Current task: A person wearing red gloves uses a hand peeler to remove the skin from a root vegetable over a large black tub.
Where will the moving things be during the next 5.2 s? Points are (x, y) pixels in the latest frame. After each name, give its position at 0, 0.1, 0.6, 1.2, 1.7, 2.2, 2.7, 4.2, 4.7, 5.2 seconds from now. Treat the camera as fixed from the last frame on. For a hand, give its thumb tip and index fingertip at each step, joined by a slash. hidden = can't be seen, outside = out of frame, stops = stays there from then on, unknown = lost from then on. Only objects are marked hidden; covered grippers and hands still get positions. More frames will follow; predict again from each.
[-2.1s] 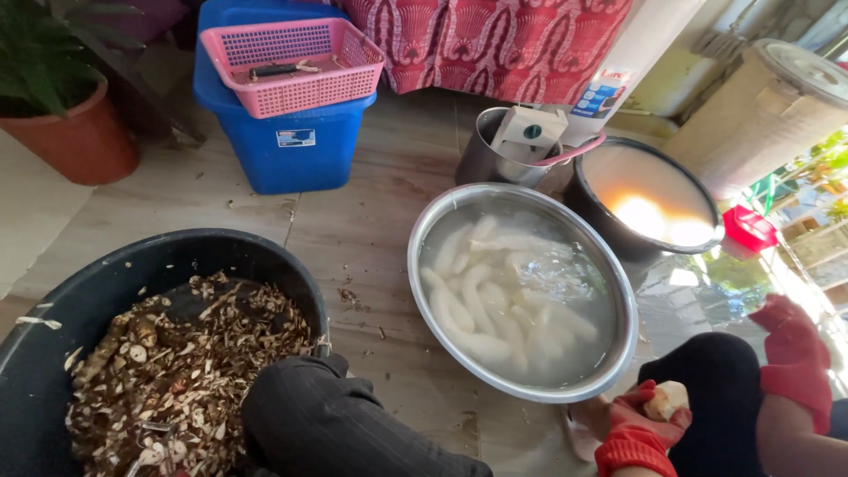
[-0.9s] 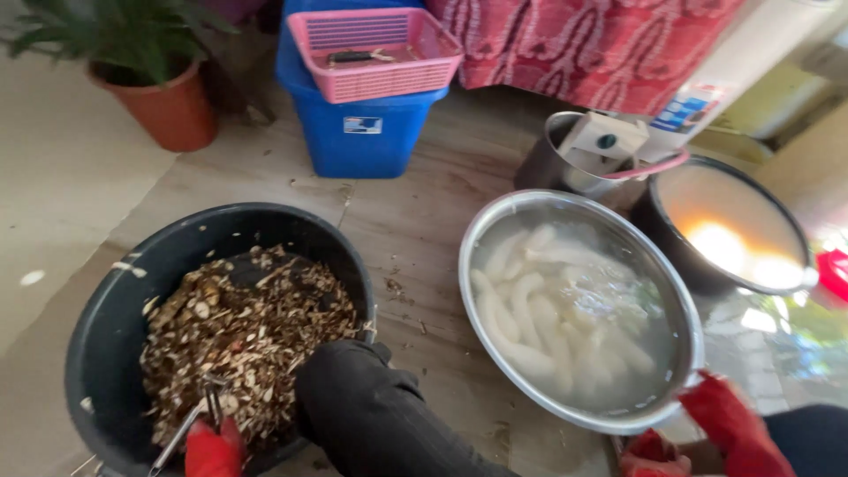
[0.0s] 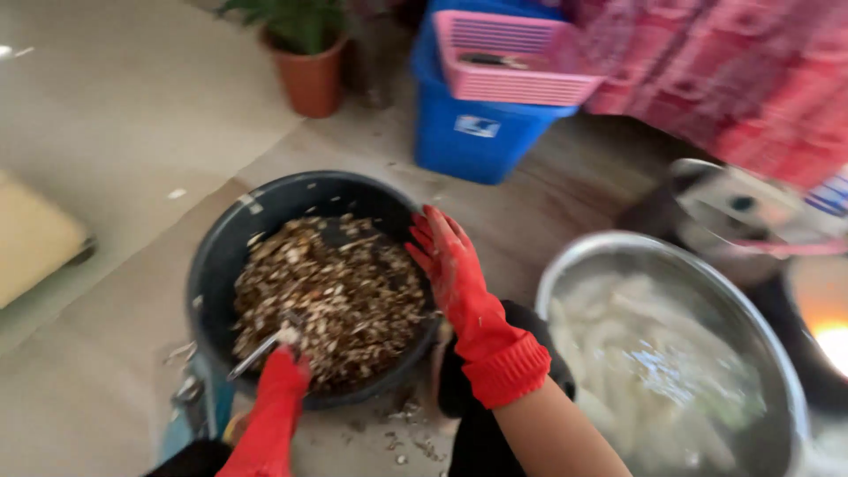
metal hand peeler: (276, 341) (297, 324) (277, 331) (277, 340) (240, 309) (235, 243) (247, 226) (226, 222) (247, 229) (247, 237)
small root vegetable: hidden hidden hidden hidden (338, 254) (270, 243) (269, 236) (279, 225) (285, 229) (291, 243)
left hand: (308, 351)/(297, 340) (318, 343)/(311, 340) (301, 333)/(284, 325) (260, 352)/(250, 335) (257, 324)/(246, 289) (271, 239)/(217, 202) (290, 249)/(218, 193) (245, 226)/(236, 225) (242, 228)/(250, 236) (277, 229)/(243, 235)
right hand: (434, 213)/(430, 210) (424, 239)/(426, 242) (396, 270)/(418, 267) (369, 206)/(349, 196) (338, 270)/(332, 246) (280, 276)/(252, 253) (257, 260)/(244, 242) (273, 196)/(259, 209) (274, 202)/(268, 218) (276, 215)/(267, 220)

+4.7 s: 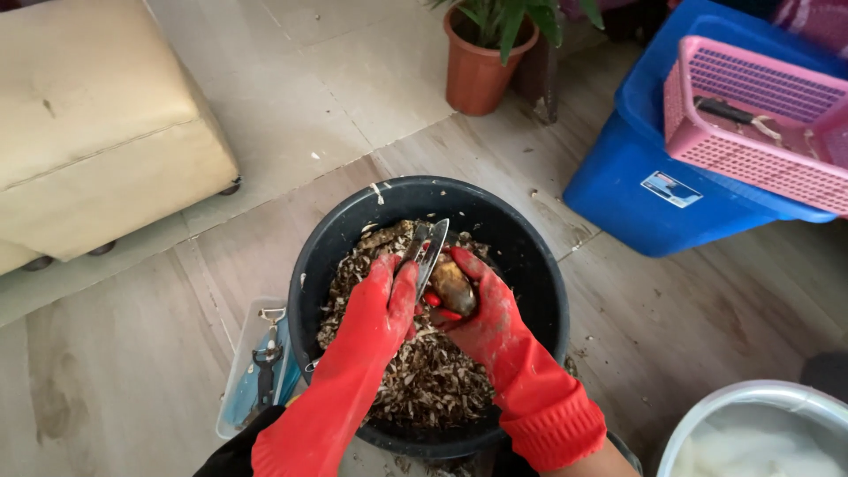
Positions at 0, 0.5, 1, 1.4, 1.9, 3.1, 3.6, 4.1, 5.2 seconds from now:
metal hand peeler: (415, 269) (411, 277) (429, 281) (430, 284) (436, 287) (435, 284) (431, 280) (438, 286) (440, 286)
small root vegetable: (452, 282) (451, 300) (462, 302) (453, 293) (454, 284) (459, 278) (447, 280) (448, 284) (454, 277)
left hand: (412, 270)/(414, 275) (448, 289)/(406, 266) (455, 288)/(428, 287) (471, 310)/(433, 294) (483, 318)/(435, 293) (464, 290)/(440, 289) (463, 302)/(422, 286) (463, 297)/(429, 297) (472, 306)/(427, 279)
right hand: (454, 248)/(439, 262) (450, 265)/(436, 260) (454, 261)/(439, 264) (446, 255)/(435, 256) (455, 256)/(439, 252) (466, 251)/(448, 246) (462, 250)/(446, 249) (466, 266)/(459, 265) (457, 252)/(453, 256)

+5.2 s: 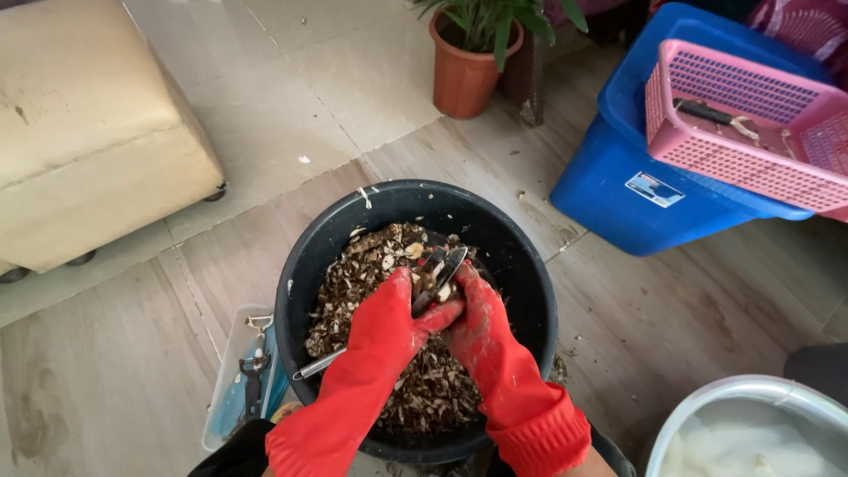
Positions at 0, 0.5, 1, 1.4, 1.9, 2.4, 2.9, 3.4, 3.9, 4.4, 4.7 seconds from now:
metal hand peeler: (428, 291) (436, 302) (424, 276) (441, 297) (432, 272) (440, 276) (455, 294) (461, 310) (459, 304) (452, 293) (460, 304)
small root vegetable: (441, 282) (446, 287) (446, 293) (456, 285) (451, 288) (457, 283) (468, 285) (467, 280) (467, 270) (464, 278) (456, 275)
left hand: (460, 311)/(415, 284) (462, 315)/(428, 301) (418, 280)/(422, 307) (433, 293)/(441, 325) (426, 282)/(438, 313) (434, 287)/(442, 311) (449, 297)/(458, 323) (457, 302)/(454, 324) (452, 296)/(456, 328) (441, 287)/(443, 317) (451, 308)/(452, 327)
right hand: (444, 257)/(440, 260) (459, 268)/(445, 255) (449, 264)/(435, 261) (466, 254)/(444, 254) (451, 267)/(444, 254) (461, 249)/(446, 250) (467, 258)/(454, 254) (471, 262)/(462, 261) (472, 255)/(454, 254) (470, 251)/(441, 244) (466, 259)/(443, 248)

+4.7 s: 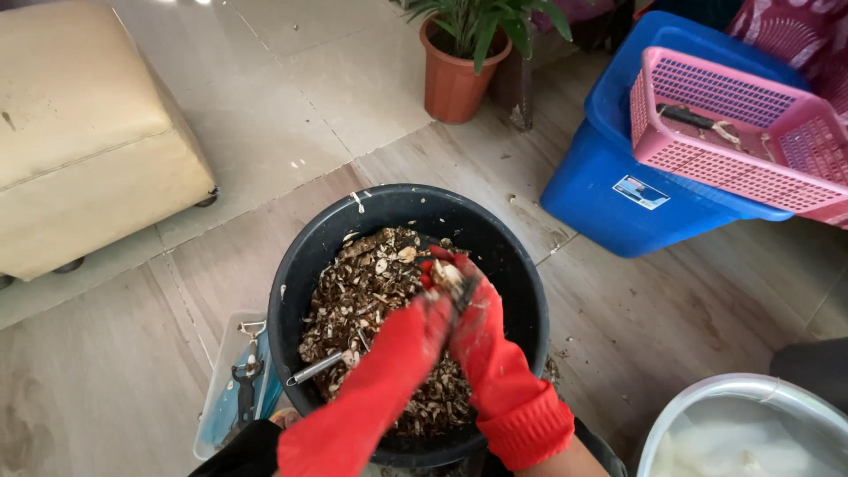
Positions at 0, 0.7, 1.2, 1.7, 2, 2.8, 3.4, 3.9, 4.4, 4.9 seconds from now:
metal hand peeler: (453, 306) (461, 325) (415, 269) (453, 317) (423, 268) (430, 282) (443, 308) (417, 276) (427, 275) (429, 275)
small root vegetable: (449, 278) (453, 283) (440, 286) (453, 282) (442, 286) (446, 299) (439, 287) (446, 288) stops
left hand: (444, 311)/(445, 329) (450, 313)/(452, 318) (400, 271)/(400, 298) (444, 314)/(443, 330) (409, 273)/(406, 294) (426, 286)/(426, 310) (453, 314)/(444, 324) (407, 286)/(404, 292) (430, 289)/(418, 294) (431, 294)/(420, 300)
right hand: (458, 262)/(436, 252) (455, 256)/(439, 248) (423, 274)/(430, 257) (458, 257)/(444, 247) (435, 256)/(427, 254) (448, 258)/(425, 261) (458, 272)/(435, 254) (428, 261)/(420, 264) (441, 274)/(429, 252) (450, 262)/(435, 257)

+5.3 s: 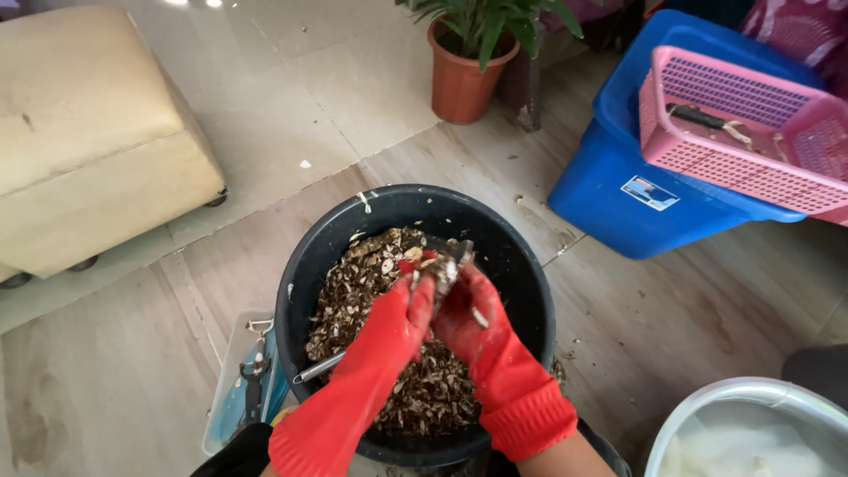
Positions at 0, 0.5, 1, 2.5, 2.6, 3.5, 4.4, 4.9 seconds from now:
metal hand peeler: (439, 277) (422, 266) (424, 271) (431, 271) (451, 300) (451, 296) (434, 300) (437, 299)
left hand: (436, 285)/(435, 296) (411, 275)/(401, 282) (424, 281)/(417, 287) (425, 287)/(412, 290) (454, 313)/(436, 306) (449, 302)/(442, 314) (439, 318)/(430, 269) (445, 315)/(431, 266)
right hand: (459, 264)/(433, 247) (457, 252)/(441, 266) (462, 267)/(445, 264) (475, 265)/(445, 262) (478, 268)/(439, 260) (469, 260)/(449, 259) (469, 271)/(446, 249) (459, 280)/(439, 258)

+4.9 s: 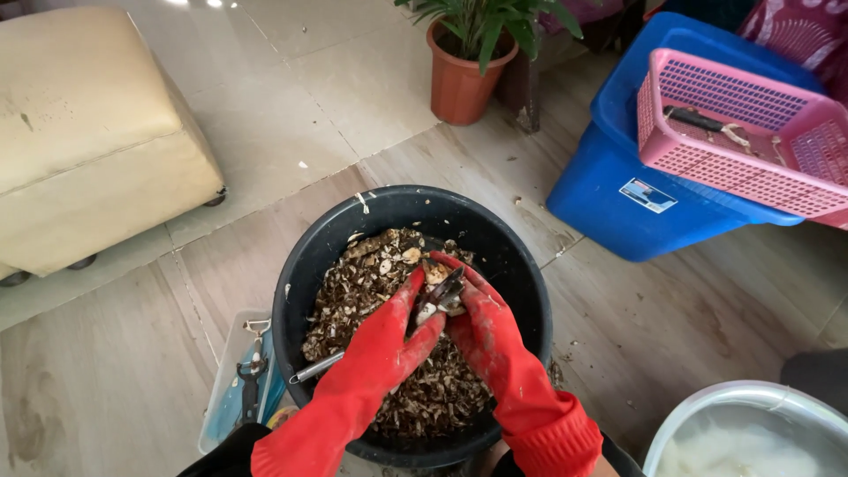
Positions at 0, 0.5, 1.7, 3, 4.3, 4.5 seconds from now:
right hand: (454, 280)/(435, 258) (455, 278)/(437, 263) (453, 274)/(442, 287) (449, 314)/(462, 242) (453, 321)/(451, 239) (457, 319)/(461, 235)

